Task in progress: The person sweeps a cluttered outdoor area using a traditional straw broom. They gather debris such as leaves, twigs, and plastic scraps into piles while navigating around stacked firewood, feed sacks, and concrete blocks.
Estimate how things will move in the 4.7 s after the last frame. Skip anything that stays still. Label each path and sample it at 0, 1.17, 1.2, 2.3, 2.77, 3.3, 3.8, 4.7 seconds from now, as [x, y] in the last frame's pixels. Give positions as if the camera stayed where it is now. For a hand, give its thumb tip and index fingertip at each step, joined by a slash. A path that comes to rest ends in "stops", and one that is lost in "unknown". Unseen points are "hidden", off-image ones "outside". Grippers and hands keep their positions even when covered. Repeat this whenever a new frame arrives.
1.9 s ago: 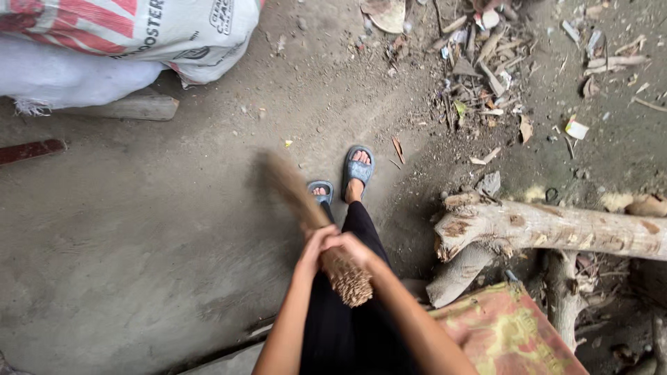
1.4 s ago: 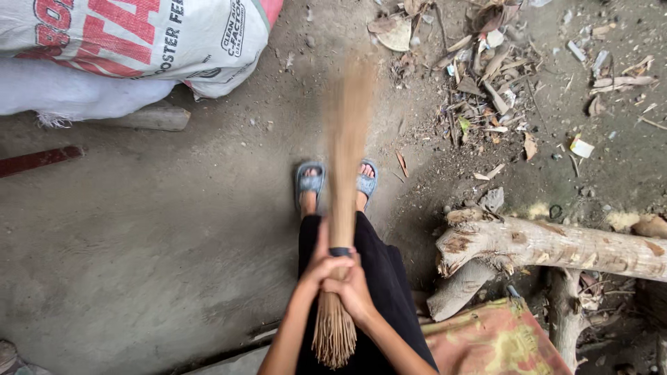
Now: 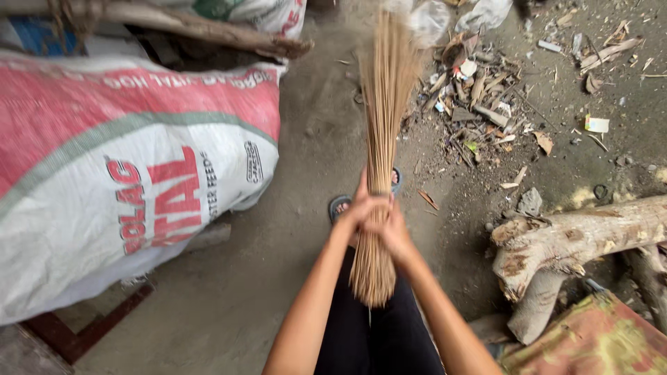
straw broom with black band: [380, 167] [452, 99] [458, 95] outside outside [450, 29] [446, 148] [403, 160]
crumpled clear plastic bag: [427, 21] [427, 21] outside outside stops
left hand: [392, 202]/[373, 155] [459, 132]/[430, 101] [464, 128]/[439, 89] outside outside [438, 49]/[427, 44] [439, 189]/[433, 185] [414, 164]/[396, 163]
right hand: [369, 224]/[378, 199] [447, 141]/[443, 138] [448, 135]/[448, 130] outside outside [409, 64]/[440, 77] [420, 181]/[409, 183] [385, 206]/[355, 207]

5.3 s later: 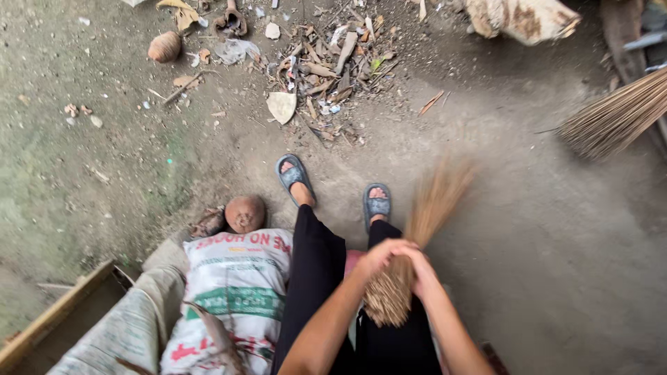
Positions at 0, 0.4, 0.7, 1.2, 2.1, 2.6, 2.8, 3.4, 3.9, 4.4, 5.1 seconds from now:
straw broom with black band: [417, 237] [231, 152] [325, 201] [192, 161] [264, 101] [405, 145] [350, 105] [260, 141] [349, 116] [306, 66] [395, 23]
left hand: [412, 256]/[414, 242] [245, 188]/[240, 180] [325, 248]/[329, 247] [211, 194]/[222, 195] [309, 145]/[305, 142] [400, 159]/[408, 158] [367, 143]/[366, 141] [271, 163]/[281, 158] [348, 142]/[353, 154] [338, 98]/[331, 94] [404, 53]/[406, 68]
right hand: [397, 250]/[393, 251] [241, 204]/[244, 188] [318, 271]/[315, 260] [202, 210]/[209, 201] [305, 169]/[295, 151] [390, 159]/[387, 163] [371, 155]/[367, 139] [249, 163]/[249, 163] [325, 153]/[334, 153] [340, 126]/[338, 117] [401, 67]/[405, 60]

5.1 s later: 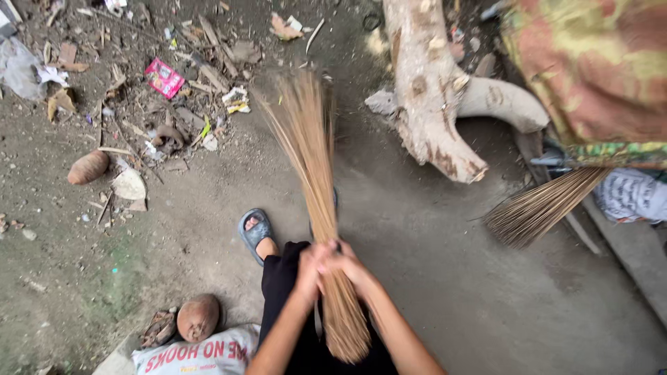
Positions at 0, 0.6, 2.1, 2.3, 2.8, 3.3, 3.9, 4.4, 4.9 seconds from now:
straw broom with black band: [322, 214] [308, 170] [374, 84] [318, 102] [318, 10] outside outside outside outside
left hand: [330, 246]/[333, 253] [323, 208]/[338, 209] [360, 120]/[371, 127] [326, 124]/[337, 129] [329, 26]/[329, 40] outside outside outside outside
right hand: [326, 267]/[332, 245] [318, 241]/[315, 218] [356, 136]/[353, 132] [338, 138]/[336, 144] [328, 40]/[328, 51] outside outside outside outside

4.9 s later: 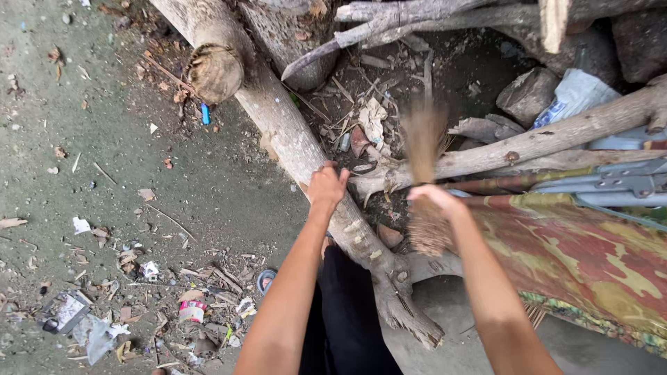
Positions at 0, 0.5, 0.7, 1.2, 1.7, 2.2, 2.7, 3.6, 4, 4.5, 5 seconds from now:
straw broom with black band: [423, 177] [454, 168] [381, 170] [374, 158] [401, 169] [447, 149] [376, 180] [221, 306] [208, 211] [258, 273] [157, 230]
hollow brown coconut husk: [270, 143] [270, 143] [270, 143] [270, 143] [270, 143] [270, 143] [270, 143] [270, 143] [269, 137] [38, 151] [38, 151]
left hand: [345, 169]/[332, 165] [329, 172]/[322, 170] [322, 177]/[321, 175] [301, 177]/[300, 176] [313, 179]/[312, 180] [306, 184]/[308, 188] [302, 186]/[304, 188] [214, 296]/[227, 294] [208, 203]/[221, 205] [251, 295]/[262, 283] [173, 259]/[185, 247]
right hand: [409, 198]/[407, 200] [453, 199]/[448, 200] [392, 203]/[394, 211] [378, 195]/[383, 188] [407, 204]/[409, 200] [445, 184]/[446, 184] [385, 212]/[387, 216] [212, 373]/[226, 351] [190, 199]/[196, 194] [255, 314]/[263, 293] [175, 279]/[179, 265]

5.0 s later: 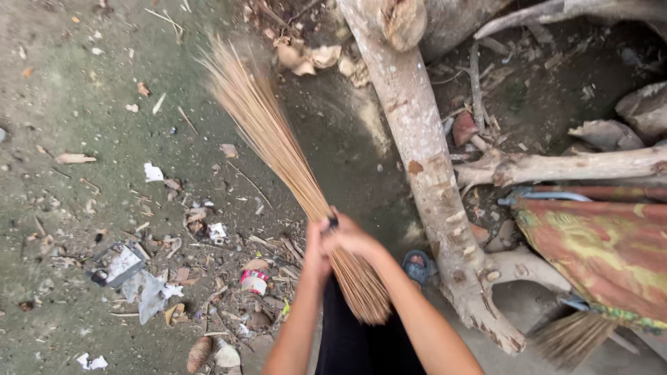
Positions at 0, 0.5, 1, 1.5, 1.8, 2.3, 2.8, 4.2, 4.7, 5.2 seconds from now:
straw broom with black band: [303, 187] [321, 217] [319, 119] [307, 107] [333, 92] [253, 93] [246, 28] outside outside [193, 26]
blue lighter: [309, 68] [309, 68] [309, 68] [309, 68] [309, 68] [309, 68] [309, 68] [309, 68] [309, 68] [246, 49]
crumpled beige paper: [339, 63] [339, 63] [290, 25] [142, 48] stops
thin reddish-brown stick: [281, 19] [281, 19] [281, 19] [242, 13] outside stops
left hand: [324, 223]/[326, 212] [332, 237]/[338, 230] [335, 131]/[334, 126] [321, 114]/[328, 113] [351, 114]/[347, 115] [296, 105]/[276, 114] [279, 40]/[247, 42] outside outside [219, 37]/[195, 47]
right hand: [322, 245]/[320, 230] [332, 264]/[325, 248] [349, 166]/[343, 156] [320, 134]/[317, 134] [346, 136]/[345, 138] [290, 127]/[293, 129] [284, 73]/[277, 75] outside outside [203, 47]/[210, 60]

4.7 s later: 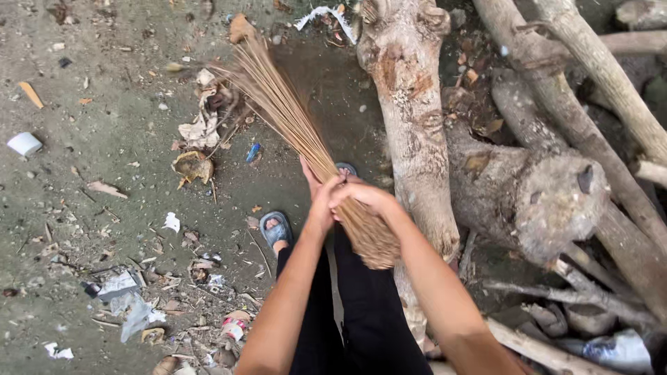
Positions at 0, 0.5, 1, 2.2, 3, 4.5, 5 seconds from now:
straw broom with black band: [315, 156] [282, 234] [245, 269] [547, 251] [547, 124] outside outside
blue lighter: [253, 152] [247, 154] [239, 158] [271, 127] hidden hidden hidden
left hand: [340, 180]/[304, 157] [300, 253]/[272, 226] [259, 285]/[234, 263] [480, 118]/[468, 99] outside outside outside/[266, 11]
right hand: [333, 199]/[332, 200] [289, 275]/[289, 277] [246, 309]/[244, 309] [555, 353]/[512, 315] [531, 124]/[512, 139] outside outside

